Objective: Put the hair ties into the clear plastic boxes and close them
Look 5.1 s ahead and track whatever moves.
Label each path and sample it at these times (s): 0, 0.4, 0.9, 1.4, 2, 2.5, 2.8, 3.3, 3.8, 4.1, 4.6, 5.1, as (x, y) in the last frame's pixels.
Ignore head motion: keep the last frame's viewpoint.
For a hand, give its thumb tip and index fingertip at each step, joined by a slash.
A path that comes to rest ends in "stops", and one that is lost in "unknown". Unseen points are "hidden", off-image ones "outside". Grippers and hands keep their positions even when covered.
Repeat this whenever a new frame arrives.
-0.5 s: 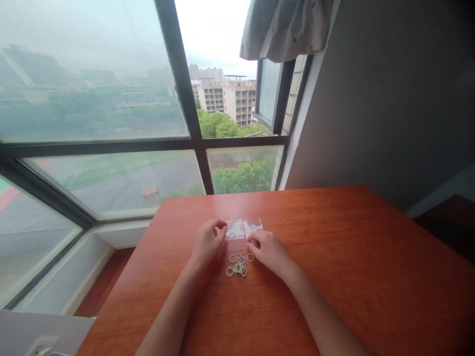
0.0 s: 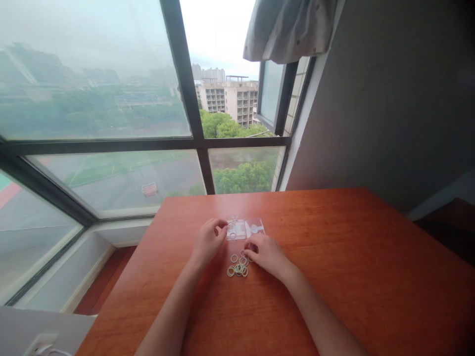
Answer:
pink hair tie: (243, 252) (246, 252) (245, 239) (233, 234) (232, 235) (232, 235) (232, 235) (232, 235) (232, 235) (232, 235) hidden hidden
pink hair tie: hidden hidden hidden hidden hidden hidden (243, 263) (242, 264) (243, 262) (244, 262) (248, 251) (247, 241)
left hand: (225, 228)/(227, 228) (226, 229)/(228, 228) (242, 240)/(243, 241) (232, 234)/(233, 236) (225, 231)/(227, 229) (225, 230)/(227, 230) (226, 231)/(228, 230) (226, 232)/(228, 231) (227, 231)/(229, 231) (227, 231)/(229, 230) (232, 231)/(234, 231) (244, 243)/(245, 247)
right hand: (245, 253)/(246, 252) (248, 253)/(247, 254) (248, 241)/(248, 244) (249, 243)/(247, 245) (251, 255)/(249, 256) (250, 263)/(249, 262) (251, 265)/(245, 266) (250, 263)/(245, 266) (250, 261)/(247, 264) (249, 261)/(245, 262) (251, 251)/(251, 253) (250, 242)/(251, 243)

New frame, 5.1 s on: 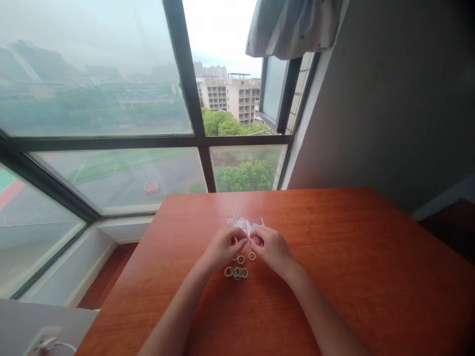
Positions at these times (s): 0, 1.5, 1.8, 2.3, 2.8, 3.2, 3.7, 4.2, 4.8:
pink hair tie: (248, 239) (247, 238) (247, 242) (233, 233) stops
left hand: (245, 241)/(246, 245) (240, 238)/(243, 239) (242, 244)/(246, 246) (227, 230)/(228, 231) (224, 227)/(225, 228) (224, 228)/(226, 228) (225, 228)/(227, 229) stops
right hand: (251, 240)/(252, 242) (251, 244)/(253, 246) (248, 244)/(250, 247) (251, 242)/(248, 232) (243, 266)/(236, 262) (245, 268)/(235, 264) (255, 254)/(252, 252) (253, 258)/(250, 258) (253, 258)/(252, 259)

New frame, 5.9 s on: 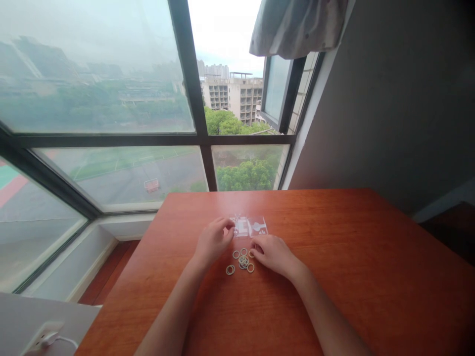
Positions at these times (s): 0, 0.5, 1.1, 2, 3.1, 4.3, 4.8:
yellow hair tie: (251, 253) (250, 236) (239, 221) (241, 221) hidden hidden hidden
yellow hair tie: hidden hidden (243, 252) (245, 253) (249, 234) (241, 225) (243, 223)
left hand: (232, 229)/(234, 231) (247, 241)/(247, 245) (237, 221)/(237, 220) (232, 228)/(235, 225) (244, 230)/(246, 232) (239, 225)/(241, 226) (232, 222)/(234, 221)
right hand: (255, 251)/(254, 253) (253, 237)/(254, 240) (255, 244)/(252, 245) (252, 259)/(247, 256) (253, 237)/(253, 239) (254, 240)/(252, 242) (257, 253)/(253, 255)

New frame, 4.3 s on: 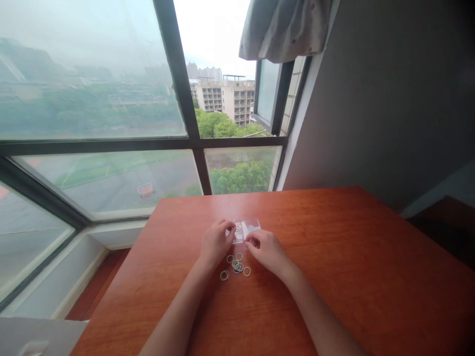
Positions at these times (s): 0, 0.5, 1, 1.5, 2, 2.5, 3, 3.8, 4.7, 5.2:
yellow hair tie: (247, 271) (247, 271) (249, 273) (244, 236) (242, 235) (237, 226) (237, 226) (237, 226) hidden hidden
yellow hair tie: hidden hidden hidden hidden hidden (235, 264) (235, 264) (237, 260) (243, 238) (243, 238)
left hand: (233, 229)/(235, 230) (226, 226)/(228, 225) (223, 228)/(226, 227) (230, 231)/(233, 230) (239, 236)/(242, 236) (228, 225)/(231, 224) (231, 223)/(233, 222) (228, 229)/(230, 228) (239, 238)/(244, 239) (240, 240)/(243, 241)
right hand: (249, 243)/(247, 245) (252, 256)/(248, 259) (250, 276)/(253, 274) (247, 236)/(247, 239) (245, 236)/(246, 239) (245, 238)/(245, 239) (249, 245)/(247, 247) (240, 264)/(239, 263) (247, 239)/(247, 243) (247, 238)/(247, 242)

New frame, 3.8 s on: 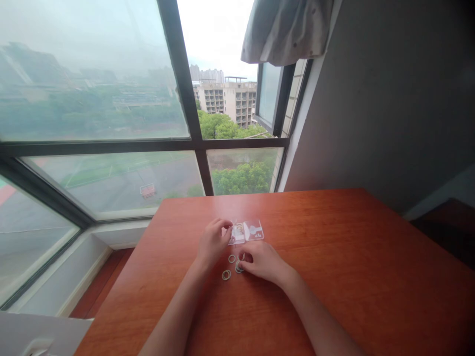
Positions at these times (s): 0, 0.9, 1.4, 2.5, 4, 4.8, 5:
yellow hair tie: (239, 260) (245, 238) (245, 238) (239, 227) hidden hidden hidden
yellow hair tie: (226, 275) (226, 275) (226, 275) (226, 275) (244, 234) (239, 228) (239, 228)
left hand: (229, 229)/(232, 228) (241, 239)/(245, 239) (242, 240)/(245, 241) (230, 229)/(233, 227) (239, 233)/(241, 235) (233, 225)/(234, 225) (233, 223)/(235, 221)
right hand: (241, 264)/(241, 263) (248, 239)/(249, 244) (249, 238)/(249, 242) (235, 264)/(235, 263) (250, 240)/(249, 240) (248, 252)/(246, 253) (249, 252)/(248, 253)

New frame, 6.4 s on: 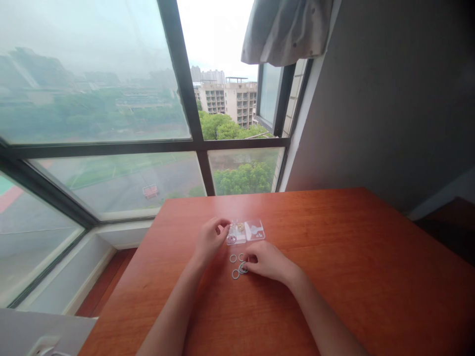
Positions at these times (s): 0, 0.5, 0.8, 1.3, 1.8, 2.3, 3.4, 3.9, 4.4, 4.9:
light blue hair tie: (244, 264) (245, 241) (245, 241) (236, 233) (240, 237) (240, 237) hidden hidden hidden hidden
light blue hair tie: hidden (244, 268) (244, 268) (244, 268) (244, 268) (246, 268) (247, 240) (240, 236) stops
left hand: (227, 227)/(230, 227) (242, 241)/(245, 242) (242, 242)/(244, 245) (235, 231)/(236, 232) (231, 229)/(232, 229) (231, 228)/(233, 228) (244, 240)/(246, 243) (234, 232)/(236, 232) stops
right hand: (247, 265)/(245, 269) (249, 243)/(250, 246) (249, 243)/(249, 243) (252, 250)/(249, 251) (250, 262)/(248, 263) (251, 267)/(251, 271) (250, 240)/(251, 241) (251, 240)/(251, 242) (248, 252)/(248, 254) (244, 258)/(247, 258)

